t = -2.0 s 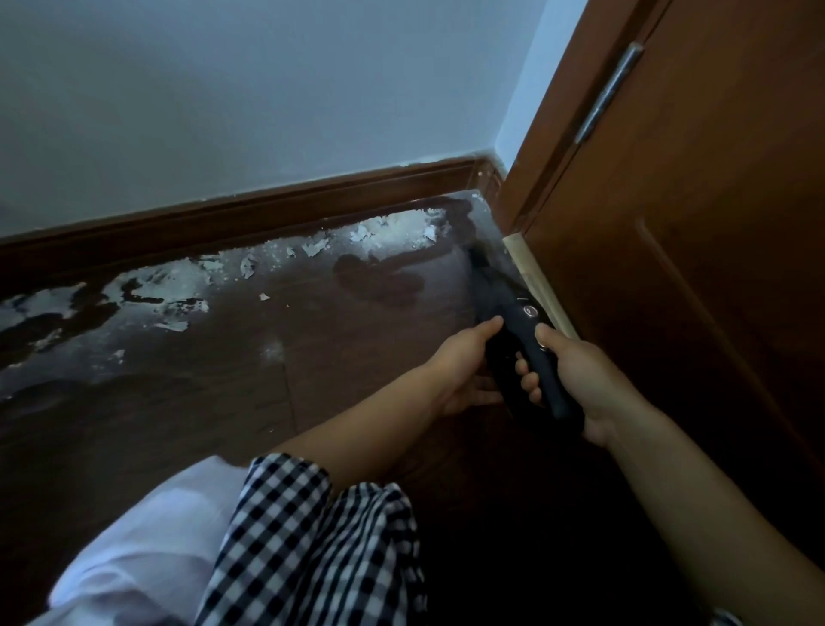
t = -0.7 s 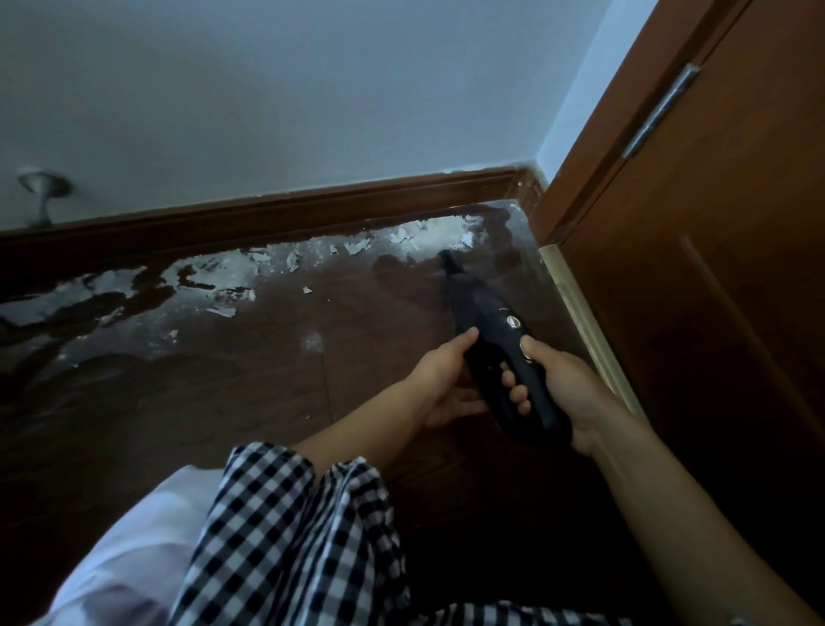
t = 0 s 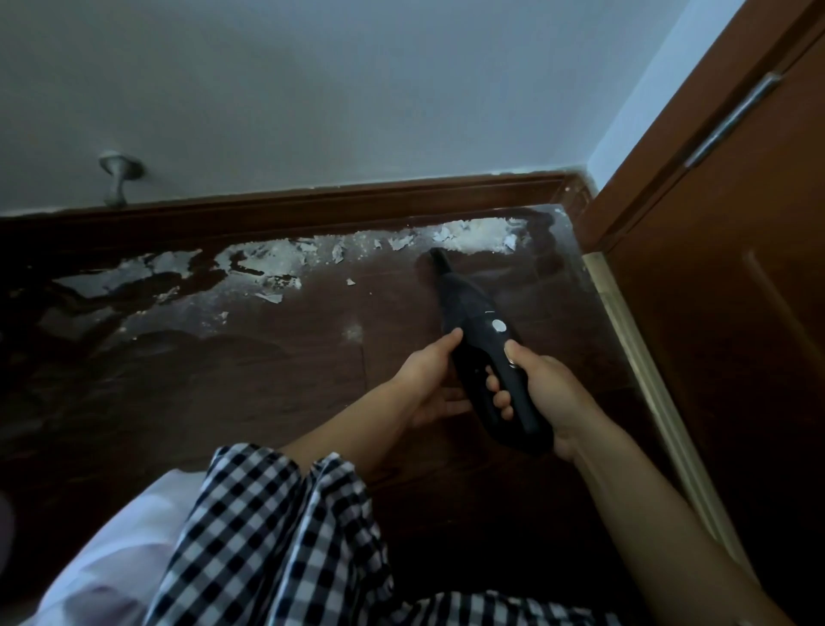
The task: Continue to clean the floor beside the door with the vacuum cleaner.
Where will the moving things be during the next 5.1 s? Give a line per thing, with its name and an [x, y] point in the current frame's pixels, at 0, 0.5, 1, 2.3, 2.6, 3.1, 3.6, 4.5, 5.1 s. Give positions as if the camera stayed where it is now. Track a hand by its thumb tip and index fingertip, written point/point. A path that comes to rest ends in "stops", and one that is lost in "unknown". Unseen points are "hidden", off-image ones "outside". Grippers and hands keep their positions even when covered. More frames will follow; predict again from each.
black handheld vacuum cleaner: [487, 343] [446, 335] [417, 317] [304, 324] [286, 320] [252, 320] [237, 322] [258, 344] [200, 339]
left hand: [461, 334]/[475, 353] [422, 327]/[444, 347] [396, 308]/[422, 328] [283, 319]/[311, 330] [266, 316]/[297, 328] [236, 316]/[272, 330] [217, 320]/[253, 330] [238, 339]/[276, 349] [182, 337]/[222, 342]
right hand: [500, 342]/[481, 369] [457, 335]/[437, 364] [428, 314]/[411, 348] [306, 322]/[290, 358] [285, 318]/[271, 353] [252, 317]/[239, 352] [234, 319]/[224, 352] [260, 339]/[247, 377] [198, 332]/[191, 368]

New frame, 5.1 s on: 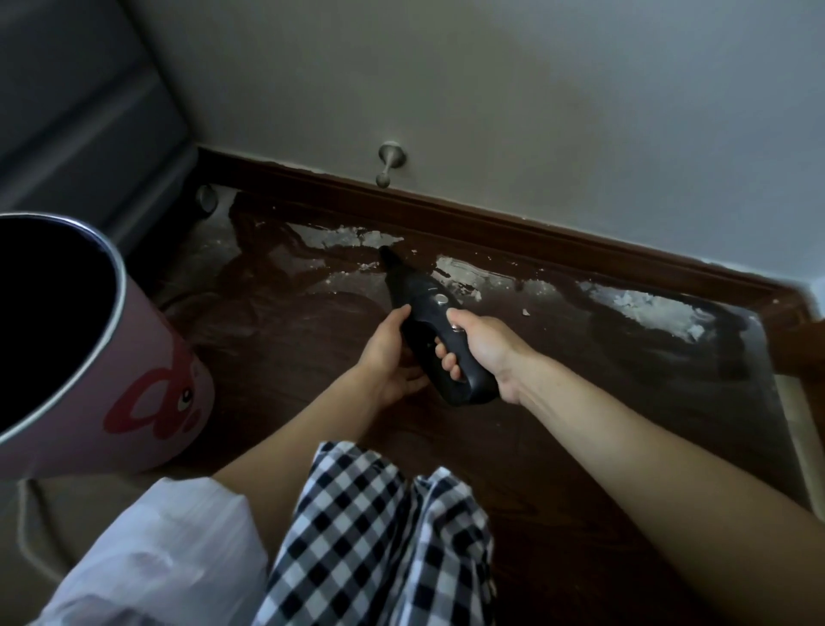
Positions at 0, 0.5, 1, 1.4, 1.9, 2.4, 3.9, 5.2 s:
black handheld vacuum cleaner: [432, 316] [420, 296] [415, 307] [365, 298] [325, 304] [321, 299] [374, 294] [358, 292]
left hand: [413, 309]/[430, 325] [401, 288]/[424, 304] [392, 300]/[414, 317] [347, 293]/[371, 307] [309, 302]/[335, 317] [304, 293]/[328, 307] [353, 283]/[373, 304] [338, 282]/[363, 302]
right hand: [446, 311]/[432, 339] [431, 291]/[417, 313] [425, 303]/[409, 327] [374, 290]/[364, 317] [335, 294]/[327, 325] [331, 292]/[321, 322] [378, 290]/[365, 315] [362, 285]/[350, 313]

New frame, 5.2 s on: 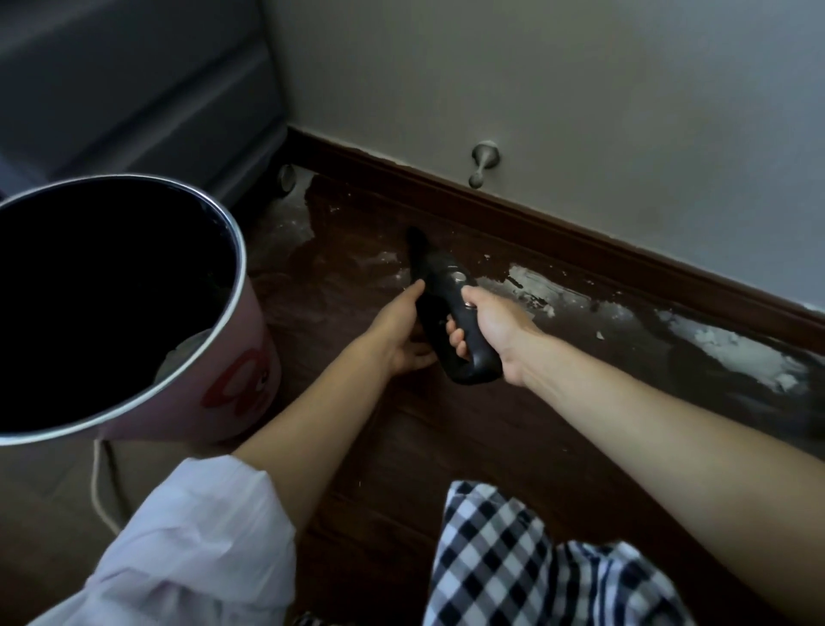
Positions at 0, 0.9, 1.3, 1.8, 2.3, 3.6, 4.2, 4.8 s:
black handheld vacuum cleaner: [449, 296] [415, 338] [469, 368] [495, 348] [486, 378] [521, 376] [591, 421] [603, 430]
left hand: [428, 282]/[445, 305] [394, 328]/[414, 345] [440, 356]/[457, 369] [466, 333]/[486, 352] [451, 366]/[467, 383] [482, 366]/[488, 374] [557, 410]/[572, 427] [566, 418]/[590, 442]
right hand: [457, 289]/[443, 317] [433, 332]/[421, 368] [488, 368]/[471, 402] [508, 346]/[488, 374] [507, 375]/[491, 410] [547, 369]/[532, 405] [618, 421]/[619, 467] [633, 422]/[628, 471]

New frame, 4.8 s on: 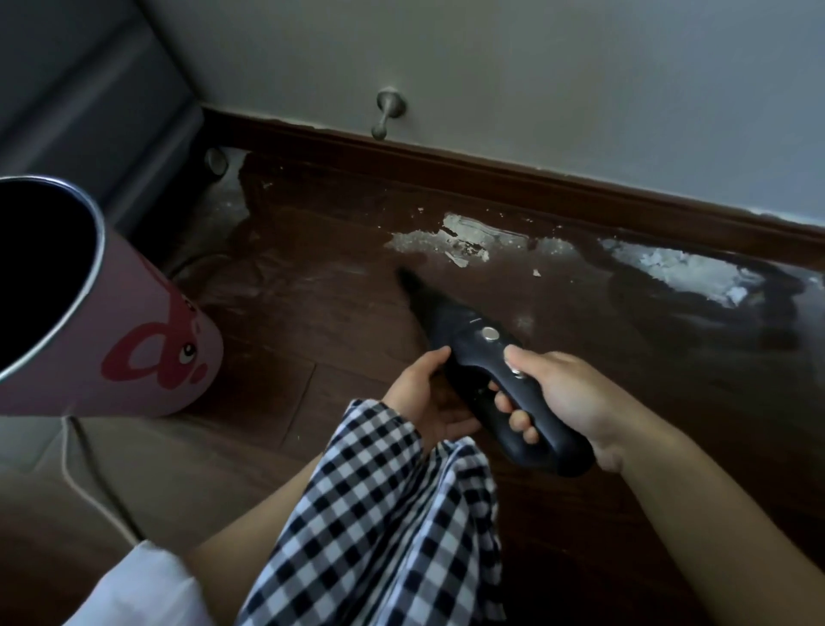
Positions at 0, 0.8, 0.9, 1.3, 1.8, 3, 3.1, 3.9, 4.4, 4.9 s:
black handheld vacuum cleaner: [481, 358] [462, 303] [467, 309] [453, 311] [469, 287] [595, 325] [605, 327] [589, 327] [527, 309] [491, 288]
left hand: [454, 352]/[479, 371] [441, 302]/[467, 322] [447, 307]/[473, 327] [434, 308]/[461, 326] [453, 286]/[473, 307] [577, 309]/[591, 339] [588, 308]/[599, 339] [568, 304]/[583, 333] [511, 289]/[528, 316] [479, 273]/[497, 303]
right hand: [500, 346]/[490, 391] [476, 294]/[457, 328] [482, 301]/[464, 334] [470, 305]/[455, 337] [484, 282]/[464, 313] [613, 318]/[573, 341] [623, 319]/[584, 341] [608, 305]/[575, 338] [541, 287]/[514, 314] [503, 270]/[482, 297]

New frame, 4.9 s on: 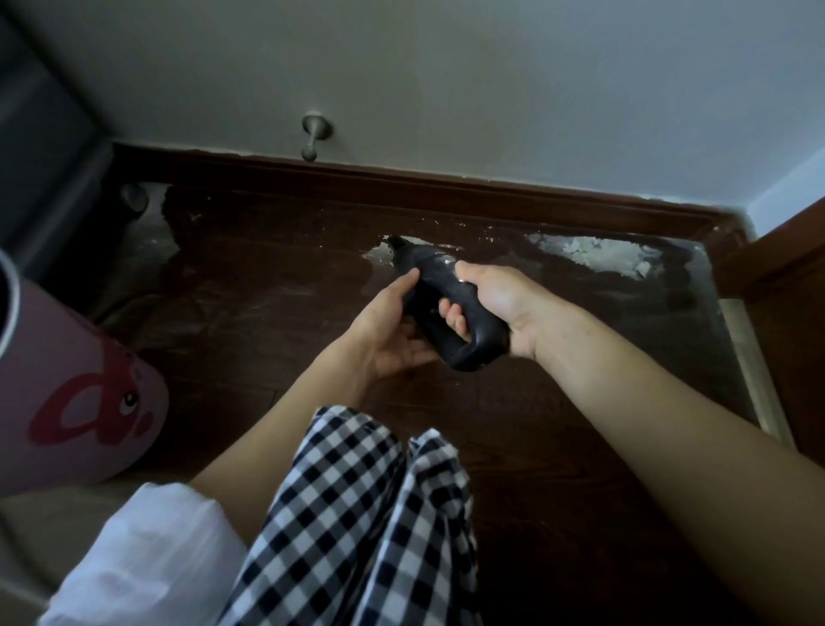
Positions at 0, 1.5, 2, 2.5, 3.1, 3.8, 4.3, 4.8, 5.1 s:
black handheld vacuum cleaner: [440, 288] [479, 300] [422, 296] [415, 313] [453, 318] [525, 351] [504, 335] [430, 316] [452, 333]
left hand: [426, 275]/[447, 301] [461, 282]/[478, 308] [403, 283]/[426, 309] [397, 302]/[423, 327] [435, 302]/[459, 330] [501, 333]/[524, 360] [487, 320]/[507, 346] [415, 306]/[439, 329] [433, 319]/[459, 344]
right hand: [447, 269]/[432, 297] [488, 283]/[465, 310] [429, 278]/[409, 308] [425, 296]/[407, 329] [465, 300]/[442, 331] [543, 335]/[517, 372] [524, 320]/[501, 353] [446, 300]/[428, 335] [467, 317]/[445, 351]

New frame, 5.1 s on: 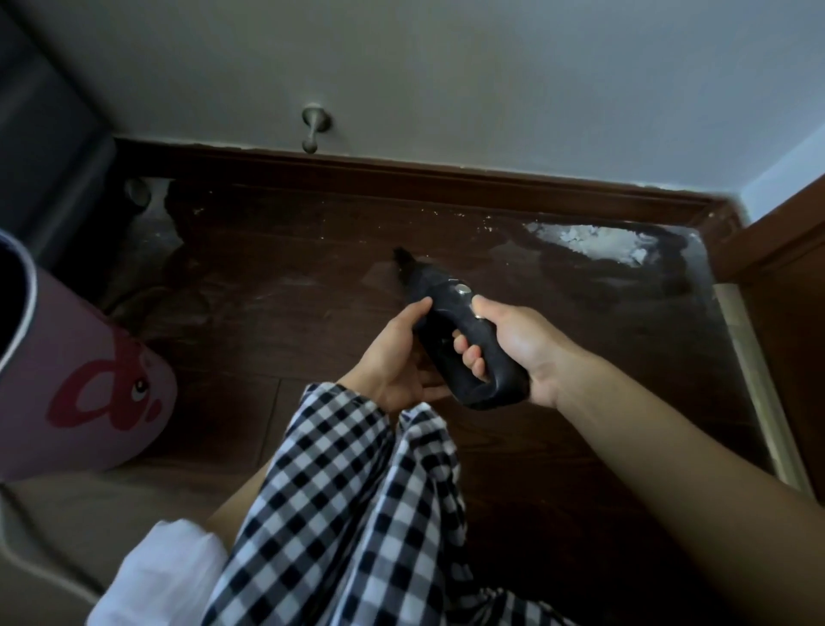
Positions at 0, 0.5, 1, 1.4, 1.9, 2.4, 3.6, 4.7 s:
black handheld vacuum cleaner: [452, 316] [457, 326] [487, 342] [486, 276] [505, 263] [543, 278] [534, 330] [607, 400]
left hand: [434, 303]/[459, 327] [439, 314]/[462, 337] [466, 331]/[491, 359] [470, 264]/[493, 286] [489, 249]/[507, 274] [525, 263]/[541, 289] [526, 312]/[534, 335] [586, 375]/[602, 413]
right hand: [467, 299]/[447, 332] [474, 309]/[456, 345] [505, 328]/[486, 366] [497, 265]/[480, 289] [515, 253]/[500, 274] [556, 265]/[532, 288] [565, 319]/[544, 351] [645, 389]/[632, 433]

